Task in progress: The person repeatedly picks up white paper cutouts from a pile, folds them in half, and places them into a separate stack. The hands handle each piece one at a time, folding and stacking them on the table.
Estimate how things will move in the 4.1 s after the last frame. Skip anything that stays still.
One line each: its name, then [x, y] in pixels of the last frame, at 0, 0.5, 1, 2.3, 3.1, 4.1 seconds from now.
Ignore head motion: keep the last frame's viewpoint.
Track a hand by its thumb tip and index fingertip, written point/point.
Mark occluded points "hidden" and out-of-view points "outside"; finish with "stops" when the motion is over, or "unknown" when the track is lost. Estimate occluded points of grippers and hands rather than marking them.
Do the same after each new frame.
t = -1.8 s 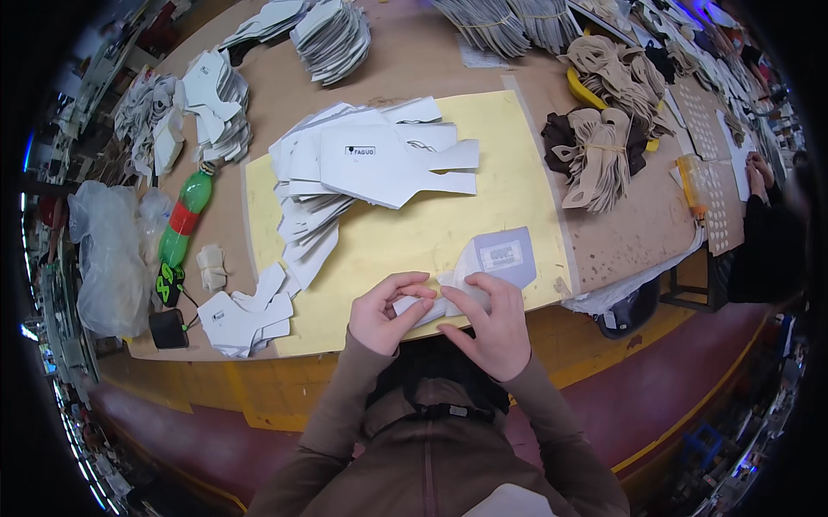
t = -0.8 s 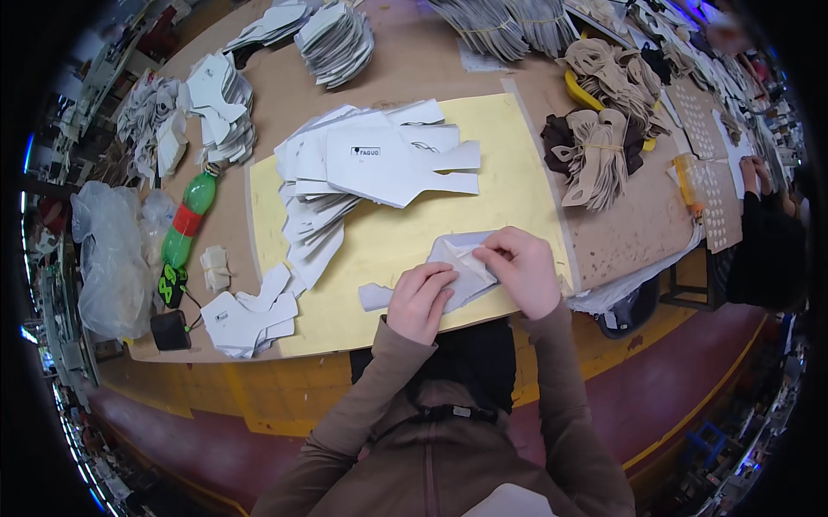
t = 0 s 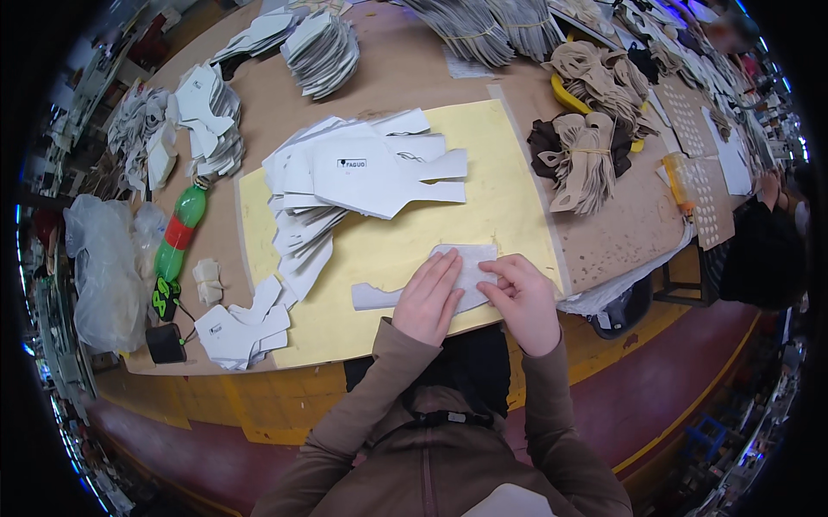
white FAGUO shoe cutout with backing: [464, 278] [466, 278] [452, 278] [452, 278] [278, 321] [223, 339]
white FAGUO shoe cutout with backing: [370, 176] [370, 176] [370, 176] [370, 176] [370, 176] [384, 209]
small white FAGUO label: [352, 163] [352, 163] [352, 163] [352, 163] [352, 163] [361, 200]
left hand: [459, 292]/[458, 258] [461, 290]/[456, 258] [479, 320]/[461, 262] [448, 346]/[469, 308] [290, 339]/[256, 325] [385, 252]/[396, 230]
right hand: [481, 288]/[482, 268] [483, 288]/[484, 266] [469, 284]/[468, 248] [478, 279]/[473, 246] [499, 269]/[502, 239] [466, 285]/[453, 267]

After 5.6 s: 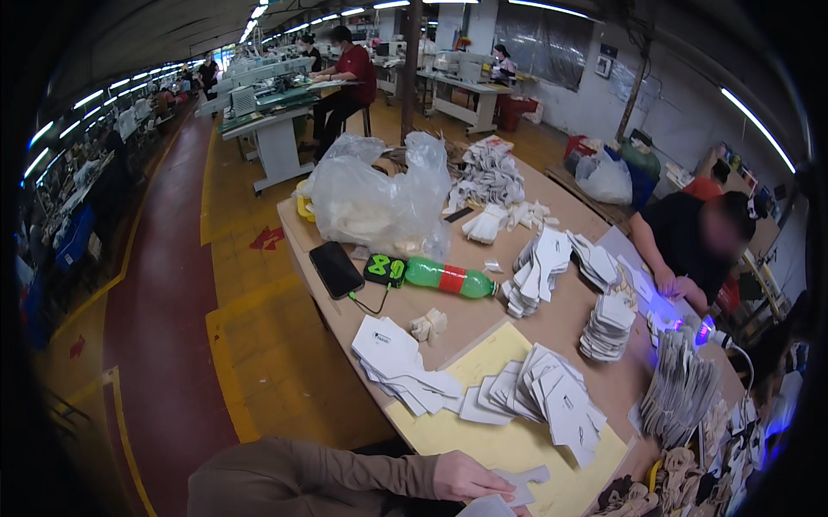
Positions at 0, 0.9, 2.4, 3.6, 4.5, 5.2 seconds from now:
white FAGUO shoe cutout with backing: [507, 487] [513, 486] [520, 461] [520, 461] [505, 452] [506, 467]
left hand: [482, 495]/[510, 495] [490, 498]/[513, 491] [476, 477]/[486, 473] [474, 475]/[483, 473] [460, 464]/[461, 462] [474, 467]/[474, 468]
right hand: [502, 491]/[500, 483] [496, 480]/[490, 480] [484, 482]/[486, 479] [485, 481]/[487, 477] [467, 467]/[464, 466] [479, 485]/[474, 484]

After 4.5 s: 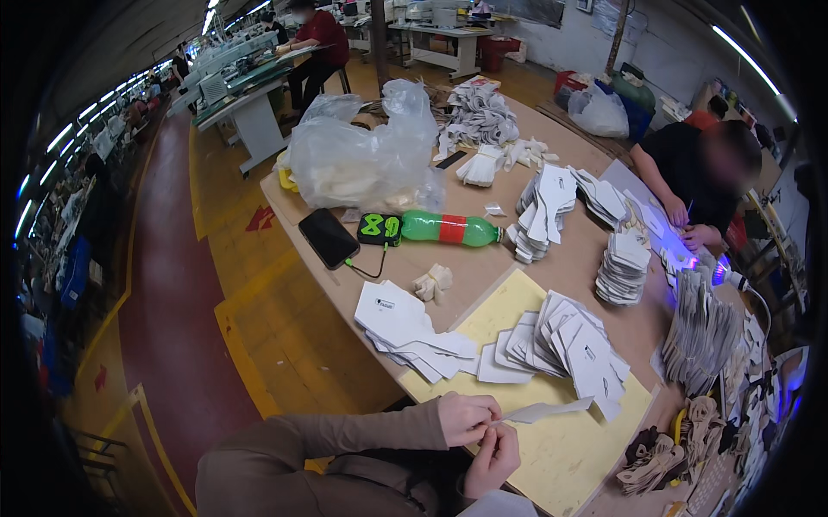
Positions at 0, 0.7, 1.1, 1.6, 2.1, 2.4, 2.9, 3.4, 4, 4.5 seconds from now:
white FAGUO shoe cutout with backing: [528, 414] [520, 435] [538, 444] [544, 453] [534, 462] [546, 481] [549, 468] [551, 474] [542, 467] [544, 466]
small white FAGUO label: hidden hidden hidden hidden [529, 474] [545, 494] [547, 476] [546, 473] hidden hidden
left hand: [483, 429]/[484, 426] [497, 434]/[497, 435] [512, 457]/[522, 447] [525, 450]/[523, 450] [529, 420]/[526, 425] [529, 406]/[529, 409] [522, 493]/[533, 488] [523, 477]/[536, 474] [511, 471]/[520, 469] [519, 469]/[526, 464]
right hand: [491, 432]/[487, 430] [504, 452]/[499, 451] [517, 472]/[514, 472] [522, 480]/[516, 483] [530, 492]/[517, 499] [549, 513]/outside [533, 500]/[531, 497] [528, 486]/[529, 481] [520, 480]/[521, 477] [523, 477]/[523, 475]

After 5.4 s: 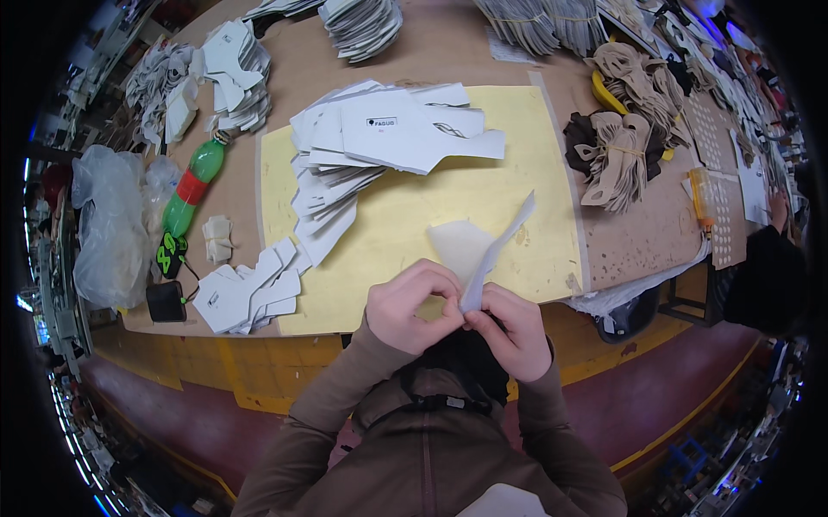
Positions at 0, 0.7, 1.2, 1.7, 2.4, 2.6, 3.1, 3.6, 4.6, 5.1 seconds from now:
white FAGUO shoe cutout with backing: [480, 275] [472, 272] [468, 281] [478, 306] [475, 346] [583, 390] [555, 332] [516, 320] [465, 282] [464, 283]
small white FAGUO label: hidden hidden [460, 280] [446, 285] [466, 299] [443, 268] [450, 266] stops
left hand: [452, 300]/[450, 292] [448, 306]/[447, 299] [454, 300]/[454, 272] [417, 274]/[436, 277] [443, 273]/[458, 284] [428, 253]/[442, 258] [446, 306]/[444, 271] [446, 339]/[452, 300] [430, 288]/[417, 260] [431, 288]/[415, 261]
right hand: [470, 313]/[467, 308] [462, 312]/[460, 305] [468, 316]/[466, 314] [494, 330]/[490, 322] [492, 374]/[494, 359] [600, 390]/[594, 373] [580, 284]/[566, 290] [530, 280]/[520, 280] [494, 270]/[491, 252] [490, 277]/[488, 267]

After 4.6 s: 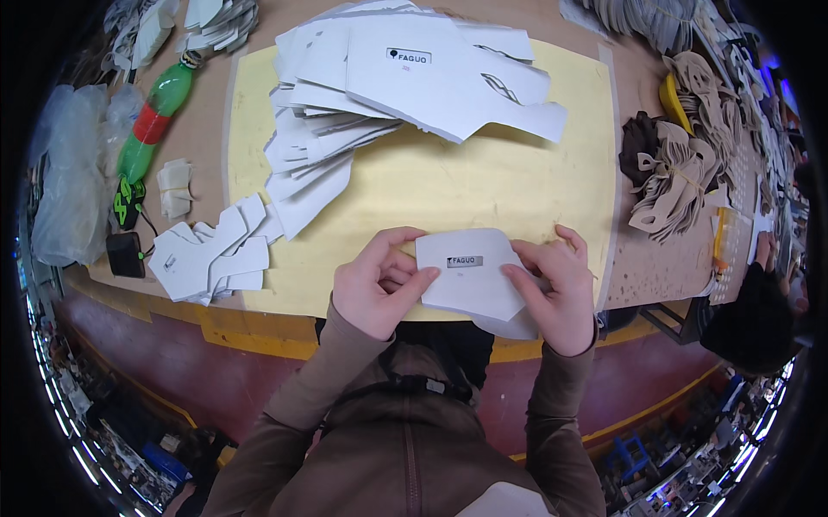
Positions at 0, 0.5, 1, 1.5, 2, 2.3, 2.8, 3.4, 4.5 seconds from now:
right hand: [509, 268]/[510, 246] [502, 274]/[502, 263] [499, 275]/[500, 266] [499, 275]/[499, 266] [498, 275]/[498, 266] [498, 276]/[499, 265] [499, 275]/[499, 266] [499, 278]/[496, 267] [498, 280]/[479, 269]

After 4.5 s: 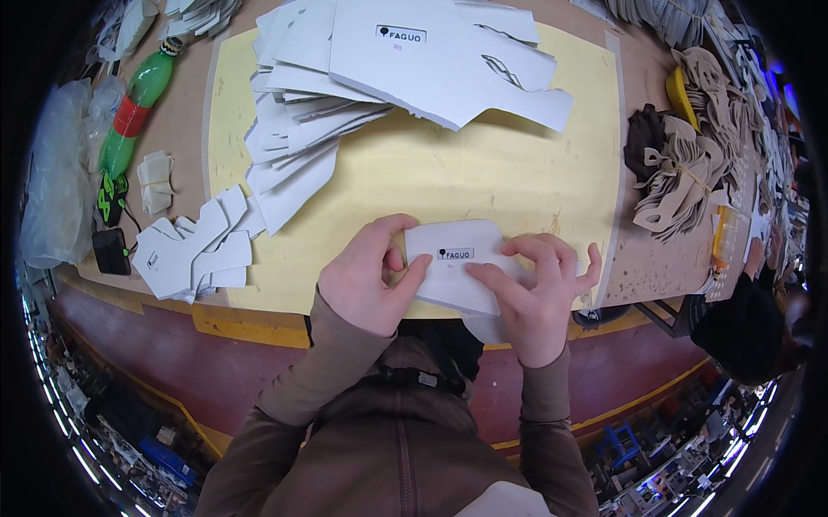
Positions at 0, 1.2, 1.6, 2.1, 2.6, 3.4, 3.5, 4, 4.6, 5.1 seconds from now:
white FAGUO shoe cutout with backing: [462, 266] [464, 265] [466, 267] [466, 267] [462, 266] [466, 274] [466, 274] [466, 274] [471, 271] [475, 286]
left hand: [420, 262]/[408, 226] [426, 246]/[420, 237] [430, 246]/[421, 238] [423, 246]/[424, 236] [418, 270]/[431, 252] [407, 300]/[439, 270] [406, 301]/[439, 270] [365, 277]/[371, 254] [423, 254]/[421, 220] [438, 239]/[441, 209]
right hand: [493, 275]/[474, 264] [479, 288]/[459, 273] [481, 286]/[459, 272] [481, 281]/[465, 264] [493, 271]/[477, 247] [479, 279]/[457, 249] [481, 280]/[460, 249] [529, 282]/[542, 249] [511, 283]/[519, 256] [483, 262]/[496, 193]

